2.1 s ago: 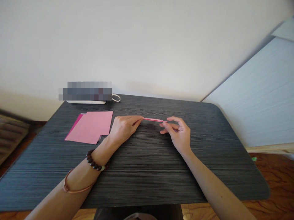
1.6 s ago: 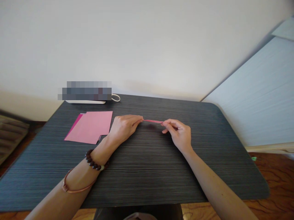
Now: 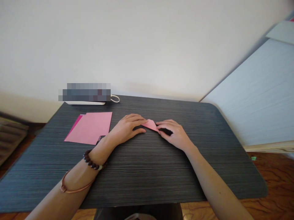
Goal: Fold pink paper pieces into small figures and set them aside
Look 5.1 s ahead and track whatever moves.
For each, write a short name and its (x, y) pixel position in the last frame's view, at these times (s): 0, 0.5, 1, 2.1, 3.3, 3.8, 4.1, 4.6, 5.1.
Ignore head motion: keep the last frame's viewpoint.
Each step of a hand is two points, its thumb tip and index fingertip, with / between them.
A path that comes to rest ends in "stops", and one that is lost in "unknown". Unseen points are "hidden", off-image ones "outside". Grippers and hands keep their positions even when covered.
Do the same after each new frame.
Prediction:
small folded pink paper: (151, 125) (149, 124) (149, 122) (151, 124) (148, 132) (151, 133) stops
left hand: (145, 131)/(149, 122) (145, 125)/(147, 119) (150, 121)/(149, 115) (151, 125)/(152, 115) (147, 127)/(151, 123) (148, 130)/(153, 125) (147, 132)/(153, 128) (146, 136)/(153, 130) (147, 134)/(153, 131)
right hand: (159, 132)/(155, 129) (155, 130)/(151, 126) (154, 129)/(149, 126) (155, 129)/(154, 130) (154, 130)/(154, 129) (158, 130)/(154, 128) (159, 132)/(152, 129) (159, 134)/(151, 131) (159, 135)/(151, 131)

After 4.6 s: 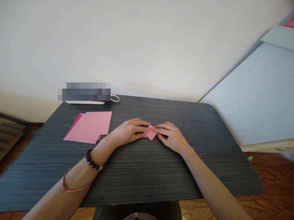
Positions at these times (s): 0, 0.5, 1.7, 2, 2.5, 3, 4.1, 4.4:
left hand: (146, 135)/(153, 130) (146, 133)/(153, 130) (145, 131)/(150, 127) (146, 132)/(150, 129) (145, 130)/(147, 129) (144, 129)/(147, 128) (145, 129)/(146, 128) (146, 127)/(148, 127)
right hand: (158, 133)/(150, 130) (159, 134)/(150, 131) (155, 136)/(150, 132) (155, 136)/(150, 131) (155, 136)/(150, 132) (155, 136)/(150, 132) (154, 131)/(153, 128) (154, 129)/(153, 127)

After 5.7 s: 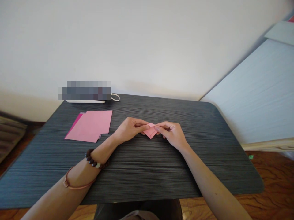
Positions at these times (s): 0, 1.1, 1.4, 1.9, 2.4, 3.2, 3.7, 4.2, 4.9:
left hand: (151, 127)/(153, 125) (152, 128)/(152, 130) (152, 128)/(153, 130) (153, 129)/(152, 132) (155, 132)/(154, 129) (154, 130)/(153, 131) (152, 123)/(154, 128) (155, 133)/(152, 134) (155, 136)/(153, 125)
right hand: (157, 128)/(154, 127) (155, 128)/(153, 129) (155, 128)/(153, 129) (155, 128)/(153, 129) (158, 124)/(155, 125) (156, 126)/(155, 127) (159, 125)/(158, 132) (155, 126)/(154, 129) (157, 124)/(156, 127)

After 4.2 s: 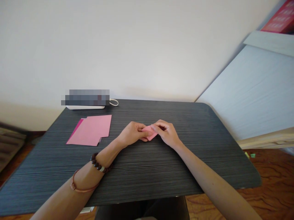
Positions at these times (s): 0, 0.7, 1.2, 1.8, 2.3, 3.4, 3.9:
left hand: (152, 134)/(150, 135) (152, 137)/(150, 126) (147, 135)/(148, 131) (146, 133)/(147, 131) (145, 132)/(149, 132) (145, 133)/(149, 133) (147, 136)/(149, 133)
right hand: (153, 126)/(152, 130) (154, 125)/(153, 128) (154, 134)/(151, 126) (154, 136)/(150, 131) (154, 135)/(151, 132) (153, 133)/(151, 132) (154, 132)/(153, 133)

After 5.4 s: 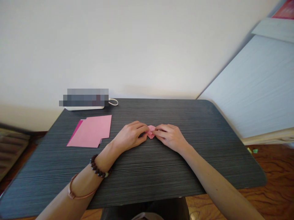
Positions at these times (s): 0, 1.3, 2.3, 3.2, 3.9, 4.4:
left hand: (147, 134)/(150, 133) (148, 133)/(151, 131) (149, 129)/(149, 131) (148, 128)/(145, 131) (147, 128)/(143, 129) (148, 129)/(151, 126)
right hand: (156, 135)/(152, 134) (157, 131)/(154, 132) (156, 128)/(157, 131) (155, 128)/(159, 132) (155, 128)/(160, 132) (156, 128)/(158, 129)

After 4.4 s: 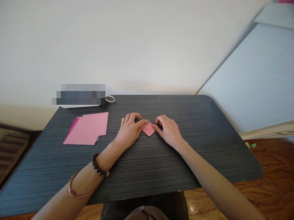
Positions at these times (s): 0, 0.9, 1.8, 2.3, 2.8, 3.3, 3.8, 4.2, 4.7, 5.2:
left hand: (145, 125)/(149, 122) (147, 126)/(145, 127) (144, 129)/(147, 124) (144, 126)/(146, 125) (148, 130)/(139, 133) (146, 127)/(143, 127) (145, 128)/(145, 128) (142, 130)/(146, 131) (140, 132)/(146, 132) (138, 136)/(147, 134)
right hand: (154, 125)/(156, 125) (155, 128)/(153, 129) (157, 127)/(152, 127) (156, 127)/(151, 125) (153, 126)/(154, 131) (150, 128)/(153, 127) (153, 128)/(152, 128) (156, 131)/(150, 131) stops

